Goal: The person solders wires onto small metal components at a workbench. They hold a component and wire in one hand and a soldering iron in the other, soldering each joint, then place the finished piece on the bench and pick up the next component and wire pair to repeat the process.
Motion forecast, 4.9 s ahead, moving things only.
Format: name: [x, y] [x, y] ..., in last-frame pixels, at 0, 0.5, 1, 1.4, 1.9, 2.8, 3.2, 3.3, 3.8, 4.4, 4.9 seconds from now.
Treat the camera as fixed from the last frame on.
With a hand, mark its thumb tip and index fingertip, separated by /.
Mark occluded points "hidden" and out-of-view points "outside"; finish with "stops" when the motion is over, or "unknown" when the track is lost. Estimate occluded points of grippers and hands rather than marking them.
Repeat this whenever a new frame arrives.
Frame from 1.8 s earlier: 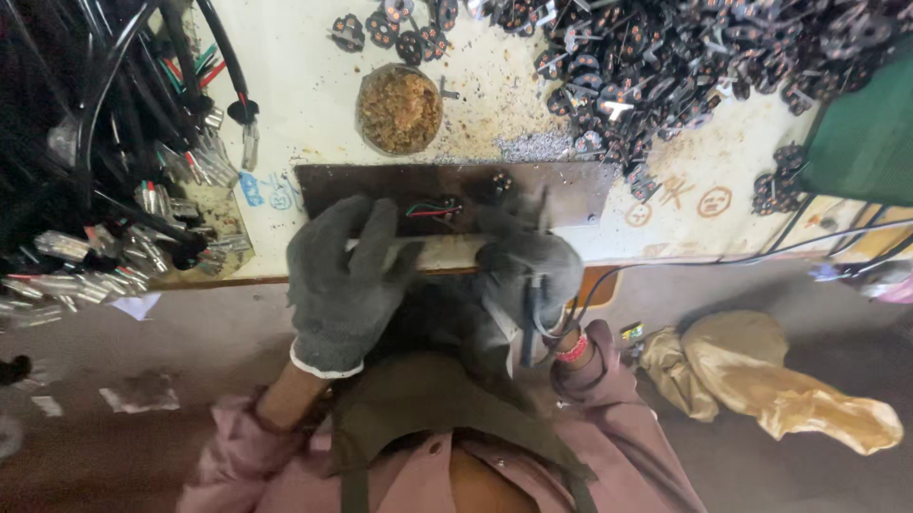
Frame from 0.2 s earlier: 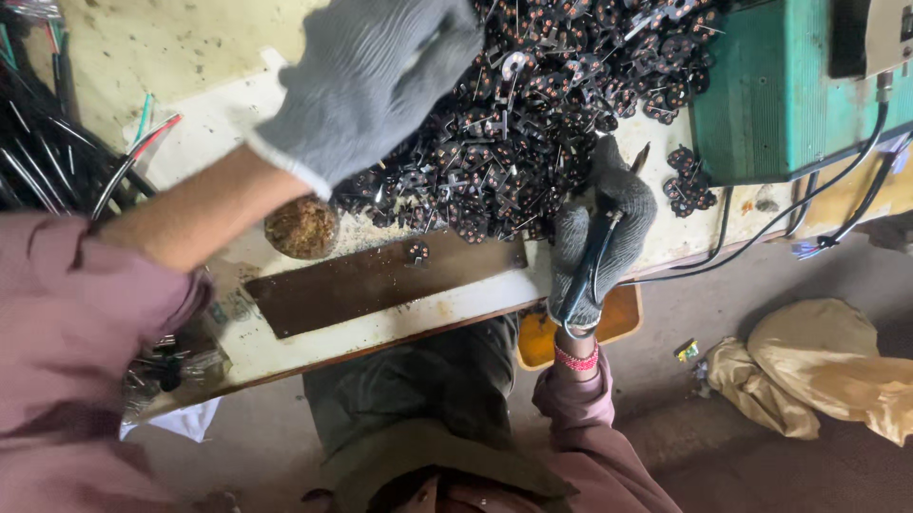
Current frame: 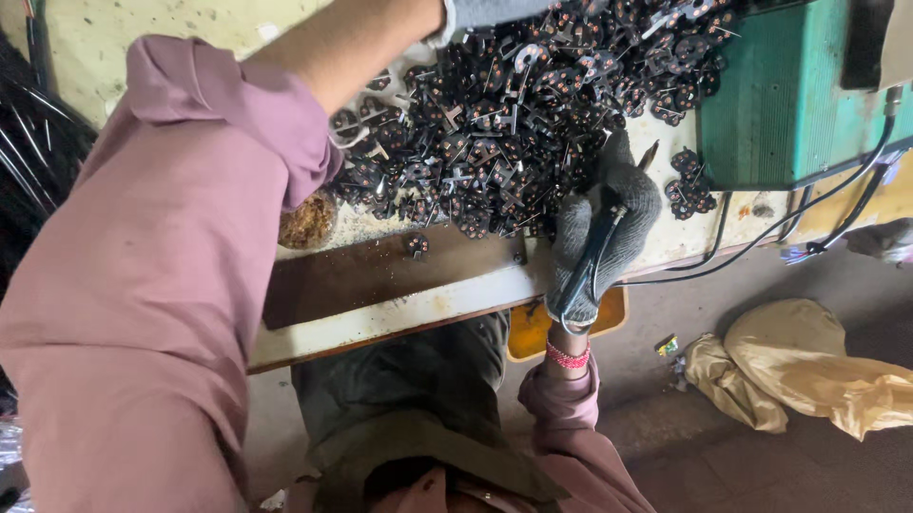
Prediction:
blue-handled soldering iron: [606, 235] [594, 232] [610, 235] [606, 235] [626, 269] [464, 354] [402, 309] [423, 294] [435, 342] [463, 335] [469, 328]
black cable with red and green wires: hidden hidden hidden hidden hidden [75, 170] [230, 298] [293, 346] [308, 353] [355, 339] [358, 352]
heap of black and metal components: [526, 117] [522, 119] [519, 122] [500, 142] [499, 163] stops
right hand: [572, 195]/[613, 175] [557, 196]/[608, 166] [576, 211]/[618, 185] [578, 207]/[624, 179] [618, 210]/[653, 204] [423, 318]/[439, 298] [367, 277]/[376, 258] [371, 261]/[383, 248] [371, 325]/[395, 288] [427, 324]/[435, 291] [427, 337]/[442, 286]

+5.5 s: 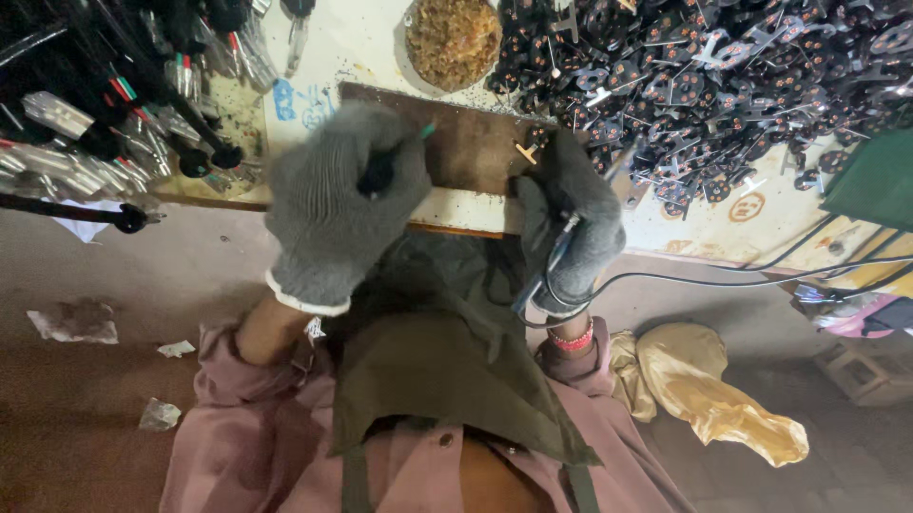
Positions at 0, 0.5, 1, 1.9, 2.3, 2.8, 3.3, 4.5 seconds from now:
blue-handled soldering iron: [562, 242] [526, 227] [537, 258] [527, 252] [529, 252] [527, 251] stops
black cable with red and green wires: [378, 174] [395, 184] [370, 207] stops
small round black and metal component: [532, 145] [480, 157] stops
left hand: [418, 150]/[405, 145] [433, 177]/[426, 162] [460, 183]/[458, 166] [468, 189]/[472, 158] [467, 193]/[472, 161] [466, 193]/[470, 163] [469, 194]/[469, 168] [464, 191]/[464, 171]
right hand: [522, 182]/[561, 166] [483, 179]/[509, 159] [512, 239]/[520, 221] [501, 233]/[512, 216] [499, 235]/[509, 218] [498, 238]/[508, 221] [500, 241]/[509, 227] [488, 234]/[502, 217]

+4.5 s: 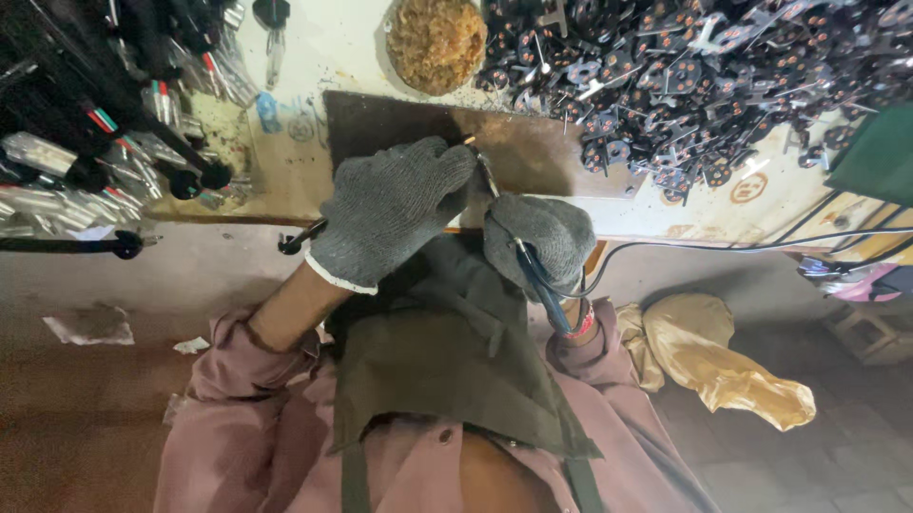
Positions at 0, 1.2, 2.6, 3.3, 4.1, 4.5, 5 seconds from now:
blue-handled soldering iron: [521, 249] [595, 296] [492, 247] [563, 235] [548, 247] [558, 226] [542, 225]
black cable with red and green wires: [371, 207] [350, 212] [387, 216] [412, 227] [408, 232] [410, 227] [389, 214]
small round black and metal component: [469, 148] [441, 168] [470, 162] [459, 160] [466, 198] [456, 164] [444, 141]
left hand: [459, 189]/[458, 168] [436, 188]/[435, 180] [463, 178]/[445, 167] [452, 215]/[451, 202] [453, 227]/[458, 211] [458, 221]/[457, 212] [451, 202]/[443, 191]
right hand: [487, 229]/[499, 213] [541, 248]/[541, 235] [490, 223]/[486, 213] [488, 217]/[550, 179] [479, 233]/[526, 212] [481, 212]/[533, 170] [477, 205]/[514, 178]

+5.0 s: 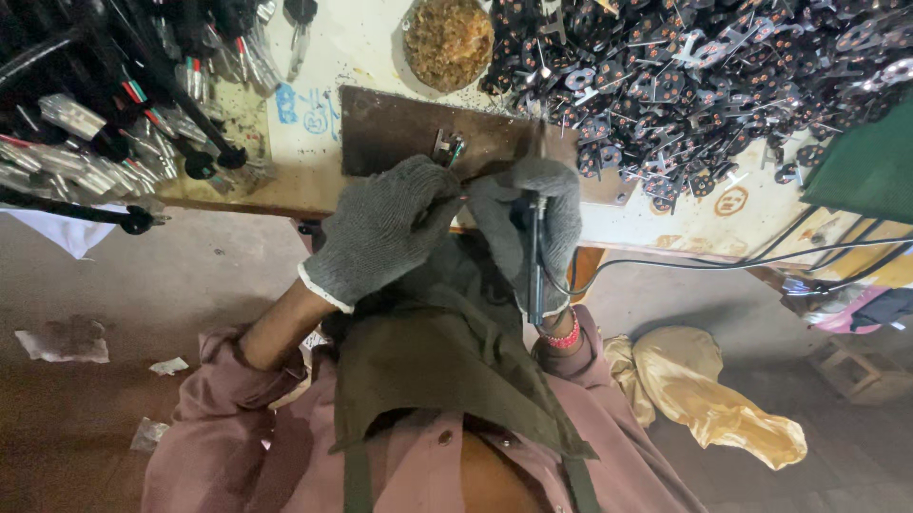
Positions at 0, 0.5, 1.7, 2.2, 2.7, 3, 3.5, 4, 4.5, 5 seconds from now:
blue-handled soldering iron: [538, 228] [540, 240] [526, 229] [514, 229] [519, 228] [539, 262] [507, 264] [515, 260] [516, 256] [525, 251]
black cable with red and green wires: [392, 211] [415, 211] [410, 207] [421, 222] [384, 210] stops
small round black and metal component: [448, 144] [452, 153] [473, 175] [472, 173] stops
left hand: [452, 203]/[445, 191] [458, 204]/[455, 198] [450, 210]/[454, 187] [468, 213]/[469, 192] [458, 181]/[452, 167] [457, 187]/[453, 172] [462, 193]/[461, 173] [464, 188]/[459, 174] [467, 185]/[457, 178] [464, 192]/[455, 180]
right hand: [476, 208]/[513, 182] [482, 213]/[529, 194] [481, 204]/[501, 179] [488, 197]/[497, 173] [478, 197]/[494, 164] [512, 240]/[515, 216] [476, 255]/[493, 230] [484, 248]/[498, 227] [488, 245]/[502, 223] [489, 241]/[504, 220]

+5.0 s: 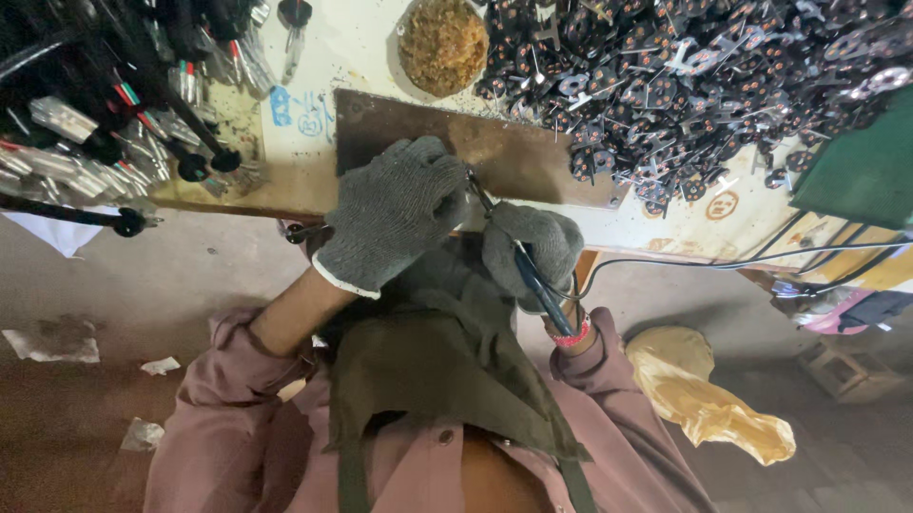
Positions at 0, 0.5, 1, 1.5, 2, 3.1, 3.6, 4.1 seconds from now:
blue-handled soldering iron: [519, 254] [520, 258] [554, 270] [535, 224] [514, 235] [577, 253] [550, 301] [554, 242]
black cable with red and green wires: [374, 211] [376, 215] [342, 208] [338, 208] [343, 208] [366, 212] hidden hidden
small round black and metal component: [466, 171] [469, 179] [424, 165] [431, 164] [430, 164] [435, 196] hidden hidden
left hand: [459, 194]/[450, 182] [455, 197]/[450, 185] [419, 177]/[411, 178] [420, 171]/[411, 176] [417, 173]/[409, 177] [389, 213]/[378, 196] [613, 195]/[675, 140] outside
right hand: [484, 243]/[499, 223] [485, 245]/[500, 224] [515, 222]/[523, 194] [516, 175]/[517, 144] [503, 205]/[506, 169] [547, 224]/[555, 205] [552, 197]/[556, 182] [542, 193]/[549, 181]

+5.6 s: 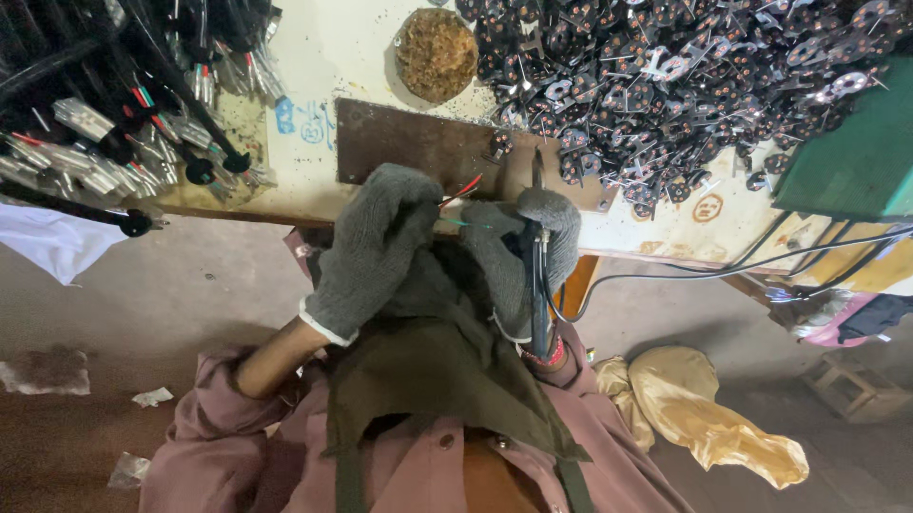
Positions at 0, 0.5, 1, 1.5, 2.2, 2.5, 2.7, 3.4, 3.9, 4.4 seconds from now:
blue-handled soldering iron: [539, 254] [544, 251] [525, 256] [549, 250] [533, 243] [443, 250] [443, 249] [542, 250] [551, 258] [519, 264]
black cable with red and green wires: [407, 221] [415, 233] [409, 232] [416, 241] [379, 140] [314, 195] [310, 199] [369, 193] [387, 209] [389, 209]
small round black and metal component: [501, 144] [501, 144] [501, 144] [501, 144] [490, 173] [397, 204] [411, 195] [460, 155] stops
left hand: [426, 209]/[430, 196] [446, 234]/[442, 212] [437, 230]/[441, 213] [455, 238]/[456, 223] [412, 107]/[399, 104] [348, 174]/[333, 174] [345, 179]/[331, 177] [403, 184]/[393, 179] [444, 189]/[441, 174] [446, 191]/[443, 179]
right hand: [489, 232]/[519, 207] [478, 227]/[515, 205] [499, 233]/[500, 203] [484, 230]/[531, 197] [479, 196]/[505, 186] [417, 245]/[413, 222] [420, 244]/[406, 221] [507, 203]/[528, 195] [471, 227]/[507, 199] [480, 248]/[505, 224]

